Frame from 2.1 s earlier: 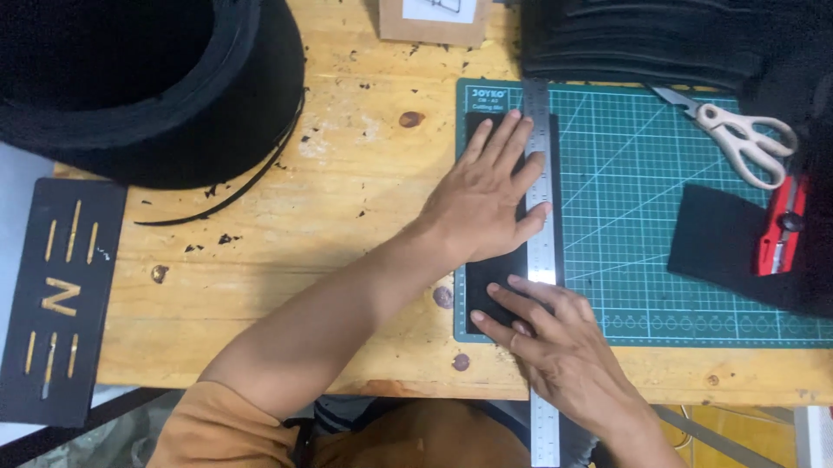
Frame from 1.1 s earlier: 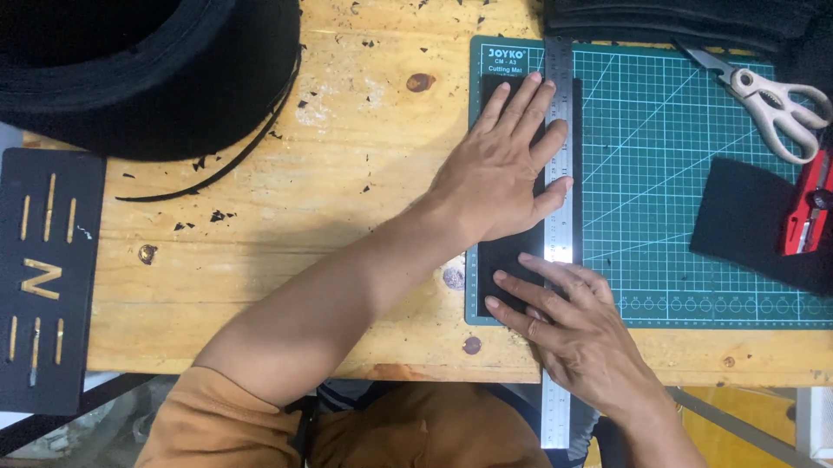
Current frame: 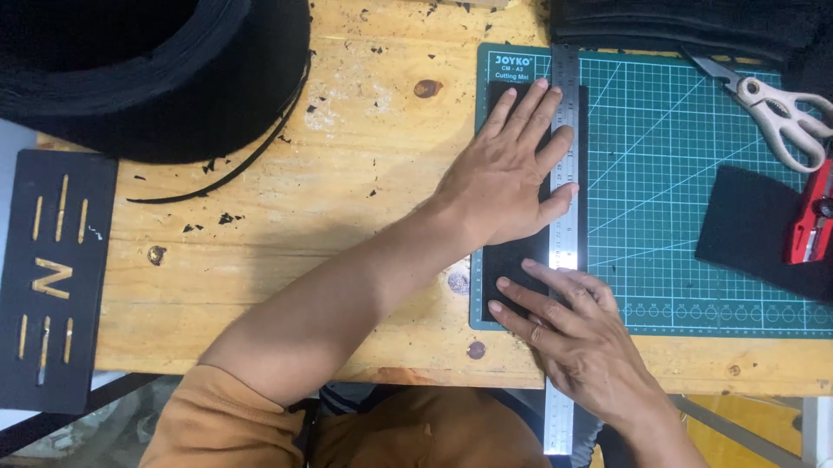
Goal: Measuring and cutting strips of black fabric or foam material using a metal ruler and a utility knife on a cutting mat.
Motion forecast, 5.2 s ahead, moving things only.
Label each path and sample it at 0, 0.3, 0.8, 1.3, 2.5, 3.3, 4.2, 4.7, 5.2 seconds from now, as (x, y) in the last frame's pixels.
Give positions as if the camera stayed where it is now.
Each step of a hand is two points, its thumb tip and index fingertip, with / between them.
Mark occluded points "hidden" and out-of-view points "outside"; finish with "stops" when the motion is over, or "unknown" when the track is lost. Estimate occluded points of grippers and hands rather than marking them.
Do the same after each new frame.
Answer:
right hand: (524, 337)/(492, 305) (521, 335)/(491, 307) (531, 338)/(515, 306) (559, 414)/(576, 378) (563, 388)/(567, 356) (572, 341)/(588, 298) (566, 342)/(576, 296) (515, 342)/(494, 296) (512, 341)/(490, 300)

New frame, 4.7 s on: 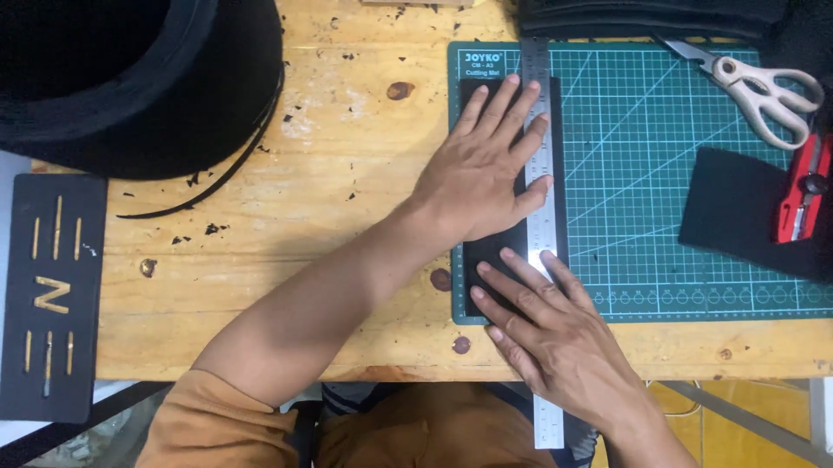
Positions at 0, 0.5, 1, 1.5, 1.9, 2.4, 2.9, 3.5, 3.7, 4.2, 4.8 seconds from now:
right hand: (492, 334)/(469, 289) (491, 333)/(466, 293) (494, 332)/(465, 292) (494, 332)/(466, 294) (497, 331)/(472, 294) (497, 329)/(475, 291) (529, 370)/(527, 330) (527, 379)/(530, 353) stops

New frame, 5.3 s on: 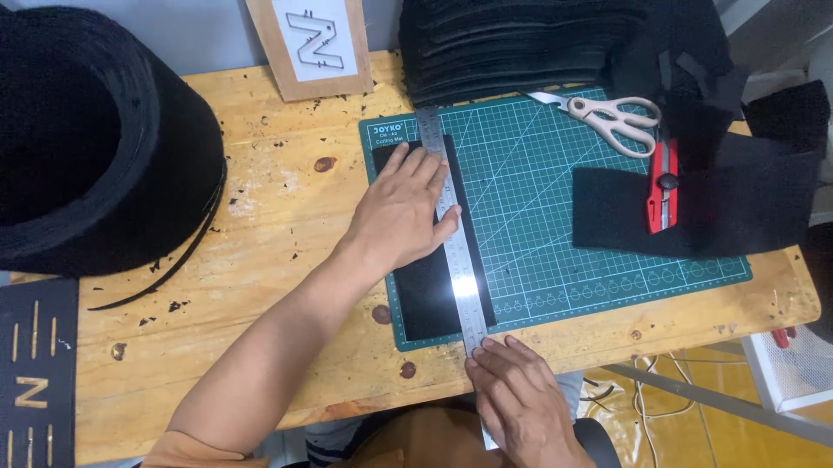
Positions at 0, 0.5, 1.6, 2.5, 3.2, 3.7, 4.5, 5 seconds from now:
red utility knife: (662, 183) (662, 183) (662, 183) (662, 183) (666, 176) (675, 173) (470, 167) (458, 165)
left hand: (463, 208)/(447, 163) (467, 255)/(444, 174) (467, 274)/(449, 181) (470, 288)/(449, 184) (473, 286)/(451, 185) (473, 287)/(450, 189) (466, 289)/(446, 191) (461, 287)/(445, 192)
right hand: (476, 386)/(466, 362) (478, 388)/(467, 364) (477, 386)/(467, 361) (497, 365)/(486, 357) (647, 198)/(682, 173) (673, 196)/(694, 194) (471, 204)/(482, 165) (462, 200)/(472, 163)

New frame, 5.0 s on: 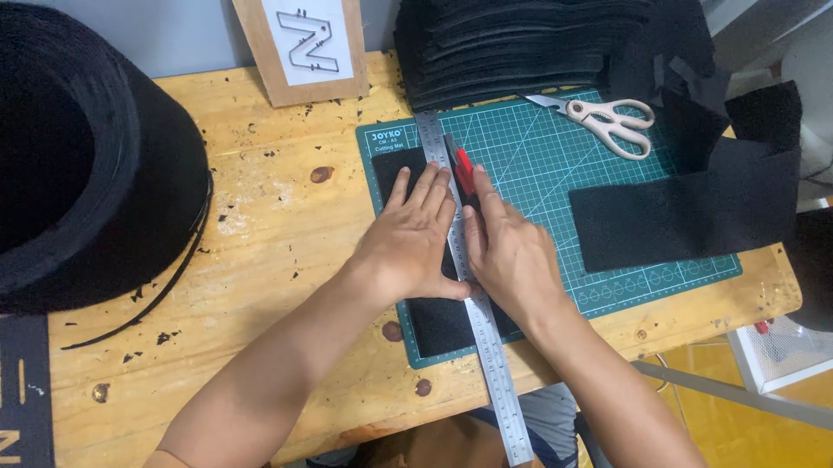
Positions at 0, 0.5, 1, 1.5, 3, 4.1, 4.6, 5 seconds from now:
red utility knife: (465, 174) (462, 174) (460, 173) (462, 176) (496, 233) (461, 172) (463, 187) (476, 220)
right hand: (472, 212)/(479, 172) (468, 214)/(473, 173) (463, 212)/(469, 171) (464, 219)/(471, 173) (500, 290)/(506, 241) (466, 214)/(470, 170) (472, 236)/(472, 191) (484, 271)/(483, 226)

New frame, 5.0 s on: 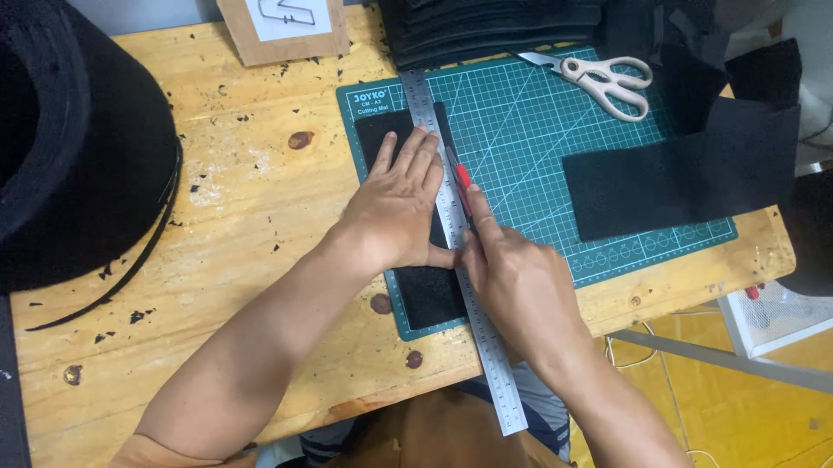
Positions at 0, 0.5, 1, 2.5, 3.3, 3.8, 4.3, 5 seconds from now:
red utility knife: (465, 186) (473, 206) (483, 239) (474, 206) (488, 257) (510, 267) (476, 209) (475, 214)
right hand: (475, 240)/(473, 193) (480, 264)/(480, 217) (485, 303)/(491, 242) (473, 260)/(484, 207) (488, 321)/(497, 259) (514, 343)/(529, 275) (476, 265)/(489, 210) (475, 271)/(483, 215)

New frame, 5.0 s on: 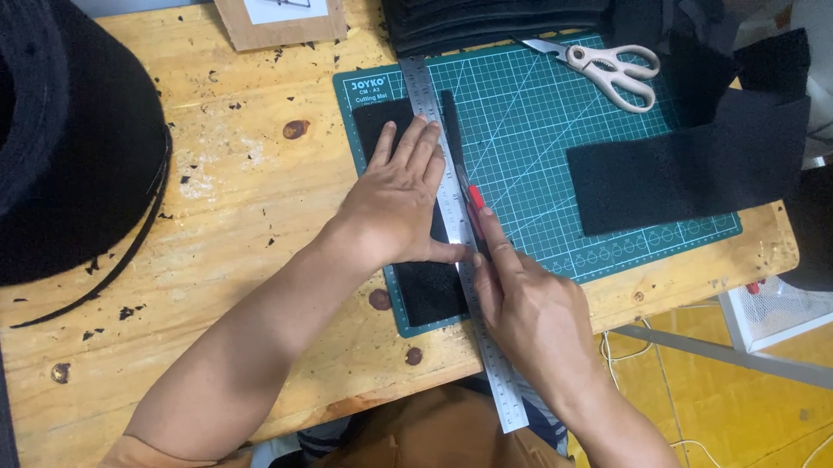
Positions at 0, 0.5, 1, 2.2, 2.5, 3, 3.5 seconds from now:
red utility knife: (478, 207) (484, 229) (494, 260) (533, 307) (527, 300) stops
left hand: (471, 261)/(440, 147) (470, 259)/(442, 146) (472, 260)/(442, 145) (470, 259)/(440, 142) (473, 260)/(440, 141) (473, 258)/(438, 148) (468, 256)/(442, 183)
right hand: (477, 265)/(485, 208) (484, 294)/(491, 233) (494, 329)/(504, 266) (537, 355)/(540, 302) (531, 340)/(526, 307) (526, 340)/(526, 304) (524, 335)/(523, 301)

